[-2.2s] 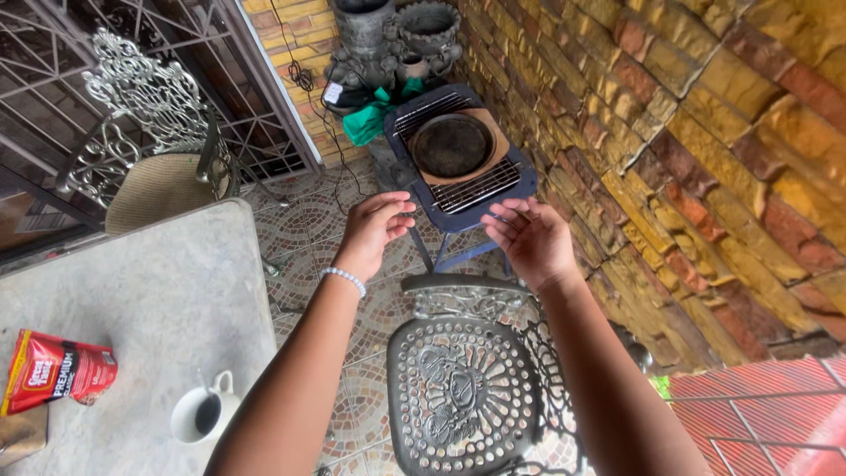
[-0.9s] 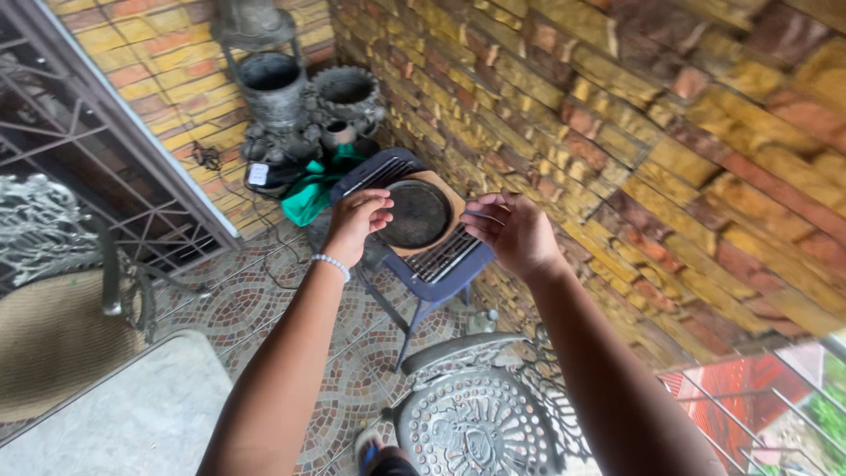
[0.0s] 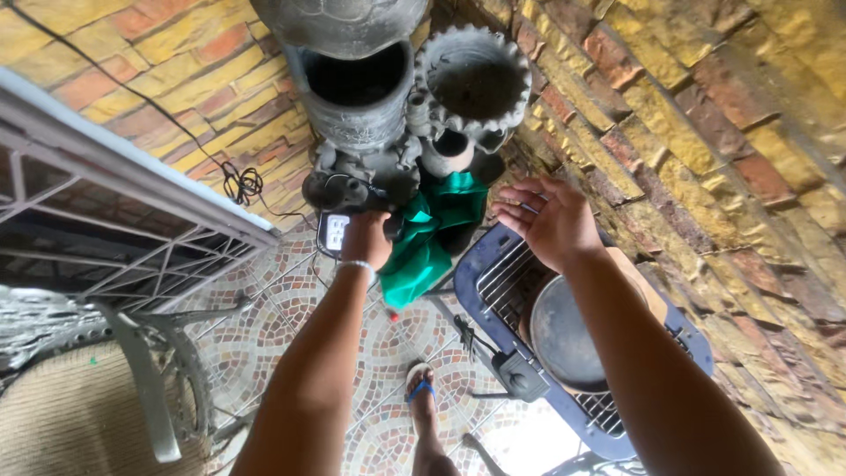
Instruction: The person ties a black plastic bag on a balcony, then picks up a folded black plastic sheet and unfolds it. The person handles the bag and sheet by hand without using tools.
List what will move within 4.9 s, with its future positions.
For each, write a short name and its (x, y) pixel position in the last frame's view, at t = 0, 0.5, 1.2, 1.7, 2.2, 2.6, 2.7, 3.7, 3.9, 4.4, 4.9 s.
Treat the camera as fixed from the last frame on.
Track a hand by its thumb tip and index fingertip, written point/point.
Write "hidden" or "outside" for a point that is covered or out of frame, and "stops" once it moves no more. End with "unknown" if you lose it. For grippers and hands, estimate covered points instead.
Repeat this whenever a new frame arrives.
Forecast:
roll of black plastic bags: (393, 225) (402, 206) (614, 390) outside outside outside outside outside outside outside outside
black plastic bag: hidden hidden (666, 445) outside outside outside outside outside outside outside outside
left hand: (384, 233)/(387, 215) (406, 218)/(395, 191) (672, 397)/(681, 377) outside outside outside outside outside outside outside outside
right hand: (544, 177)/(516, 183) (546, 209)/(528, 212) (689, 415)/(675, 394) outside outside outside outside outside outside outside outside

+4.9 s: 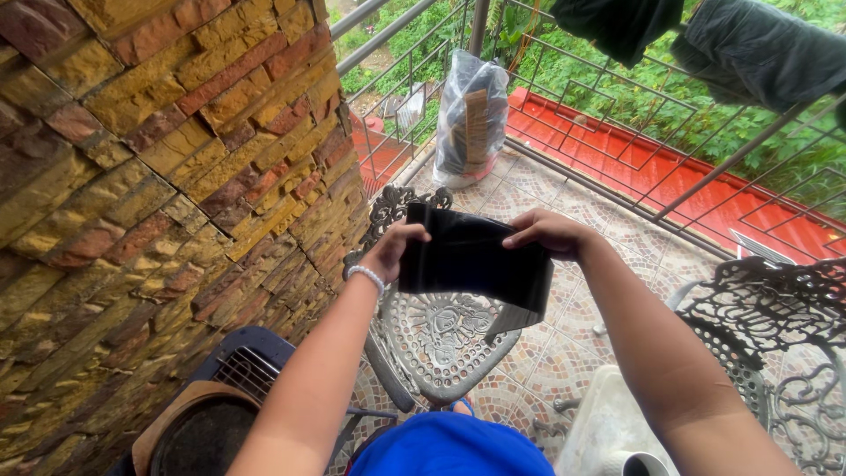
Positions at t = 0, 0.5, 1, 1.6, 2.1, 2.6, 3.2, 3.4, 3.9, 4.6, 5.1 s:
roll of black plastic bags: (412, 249) (407, 240) (404, 253) (408, 277) (398, 298) (403, 305) (428, 298) (423, 293) (389, 306) (374, 306) (376, 303)
black plastic bag: (492, 264) (482, 266) (475, 269) (471, 276) (470, 285) (470, 281) (462, 279) (456, 280) (469, 292) (460, 289) (467, 290)
left hand: (425, 237)/(426, 231) (429, 229)/(424, 223) (424, 241)/(420, 232) (432, 265)/(425, 255) (415, 269)/(409, 227) (449, 251)/(444, 257) (442, 232)/(448, 233) (440, 228)/(448, 228) (431, 255)/(429, 255) (403, 261)/(400, 253) (408, 254)/(406, 249)
right hand: (509, 246)/(498, 244) (464, 233)/(464, 241) (469, 226)/(463, 238) (464, 245)/(461, 250) (460, 250)/(453, 255) (460, 244)/(455, 249) (463, 228)/(454, 230) (460, 225)/(451, 227) (470, 255)/(467, 255) (475, 267)/(480, 271) (477, 268)/(477, 266)

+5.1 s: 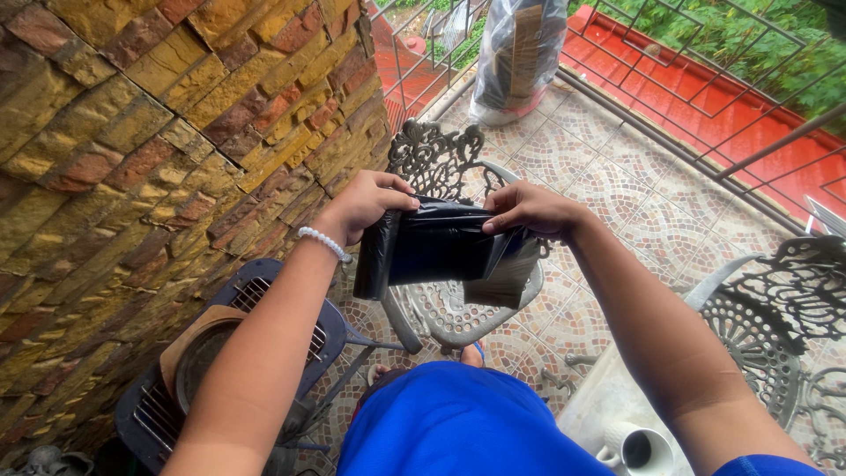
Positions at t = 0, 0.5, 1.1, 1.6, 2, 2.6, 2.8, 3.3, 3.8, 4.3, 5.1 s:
roll of black plastic bags: (374, 255) (374, 251) (390, 278) (388, 259) (392, 257) (393, 246) (408, 238) (396, 239) (412, 241) (420, 238) (410, 249)
black plastic bag: (473, 251) (471, 237) (485, 251) (490, 255) (479, 259) (467, 244) (463, 250) (472, 244) (471, 237) (462, 234) (468, 246)
left hand: (413, 206)/(412, 200) (402, 207)/(407, 187) (395, 228)/(399, 234) (385, 219)/(385, 212) (420, 236)/(409, 216) (420, 206)/(406, 188) (432, 200)/(415, 183) (410, 195)/(394, 180) (425, 188)/(404, 171) (426, 185)/(404, 171) (427, 198)/(409, 184)
right hand: (487, 229)/(488, 226) (496, 223)/(491, 214) (510, 208)/(504, 204) (501, 214)/(496, 215) (494, 227)/(492, 227) (471, 199)/(472, 206) (451, 190)/(458, 194) (470, 179)/(474, 188) (472, 179)/(465, 185) (467, 175)/(461, 182) (470, 190)/(463, 193)

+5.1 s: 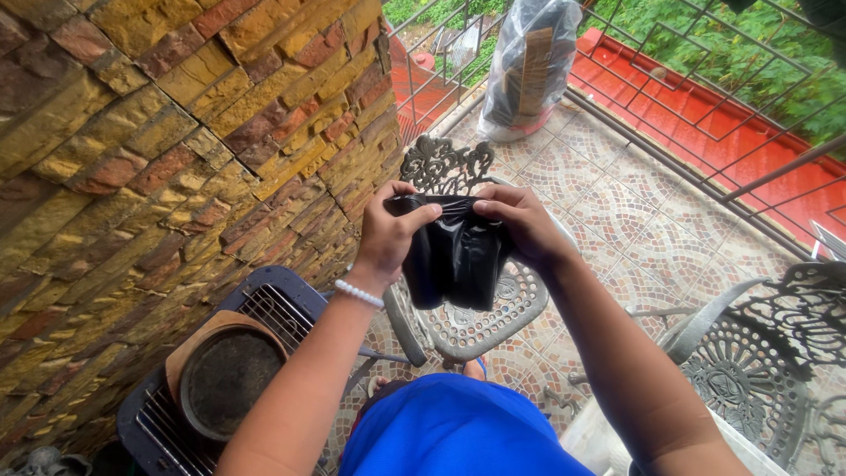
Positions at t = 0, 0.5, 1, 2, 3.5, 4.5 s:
roll of black plastic bags: (419, 258) (401, 266) (401, 274) (447, 278) (440, 278) (443, 254)
black plastic bag: (476, 258) (478, 256) (480, 259) (482, 263) (519, 299) (489, 273)
left hand: (437, 209)/(420, 195) (460, 222)/(450, 210) (467, 223)/(458, 225) (462, 215)/(468, 218) (496, 254)/(498, 250) (483, 212)/(480, 205)
right hand: (480, 203)/(473, 205) (469, 215)/(463, 216) (478, 214)/(471, 219) (483, 214)/(474, 215) (515, 262)/(510, 263) (507, 212)/(500, 213)

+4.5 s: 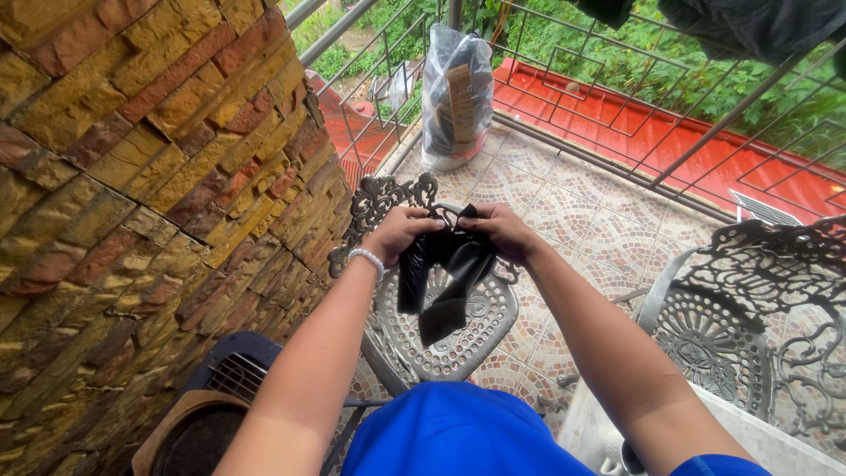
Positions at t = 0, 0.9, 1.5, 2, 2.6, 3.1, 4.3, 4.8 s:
roll of black plastic bags: (412, 272) (403, 277) (404, 276) (407, 287) (438, 273) (440, 269) (399, 276) (402, 271)
black plastic bag: (459, 280) (482, 276) (491, 275) (479, 283) (472, 258) (467, 243) (482, 275) (480, 272)
left hand: (441, 224)/(437, 219) (439, 247)/(444, 238) (436, 243)/(434, 240) (444, 259)/(439, 249) (444, 231)/(448, 219) (438, 220)/(442, 214) (439, 249)/(447, 235) (447, 246)/(455, 231)
right hand: (463, 220)/(457, 222) (464, 247)/(458, 243) (462, 247)/(456, 241) (460, 253)/(454, 251) (460, 227)/(458, 223) (461, 218)/(456, 215) (462, 251)/(453, 244) (467, 246)/(459, 242)

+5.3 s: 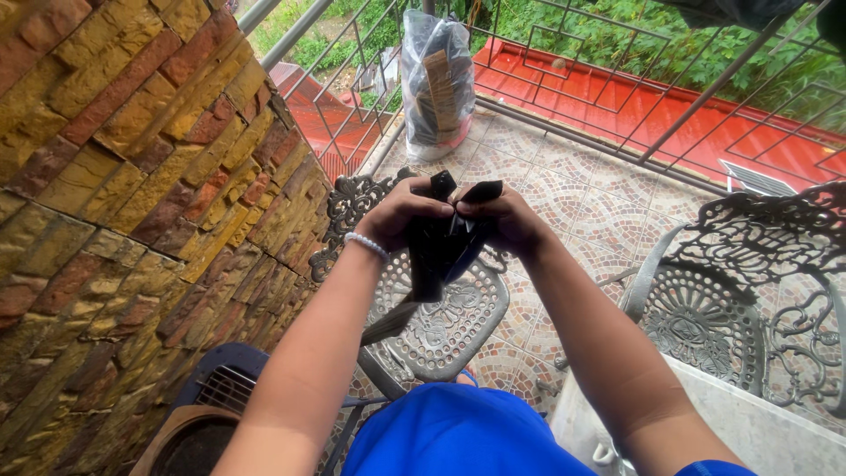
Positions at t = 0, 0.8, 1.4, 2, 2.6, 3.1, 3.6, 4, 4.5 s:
roll of black plastic bags: (424, 254) (387, 254) (391, 256) (401, 249) (396, 242) (372, 251) (260, 407) outside (222, 447)
black plastic bag: (467, 238) (475, 238) (468, 250) (457, 254) (466, 240) (441, 232) (277, 324) (262, 360) (281, 368)
left hand: (446, 210)/(455, 196) (441, 234)/(450, 217) (440, 225)/(446, 210) (436, 210)/(446, 192) (421, 200)/(416, 187) (379, 205)/(373, 194) (214, 407)/(201, 407) (214, 463)/(189, 471) (231, 420)/(201, 414)
right hand: (464, 206)/(457, 202) (462, 217)/(453, 220) (461, 214)/(453, 215) (461, 211)/(455, 201) (482, 179)/(486, 173) (431, 179)/(424, 180) (243, 297)/(236, 310) (229, 332)/(225, 343) (287, 324)/(276, 328)

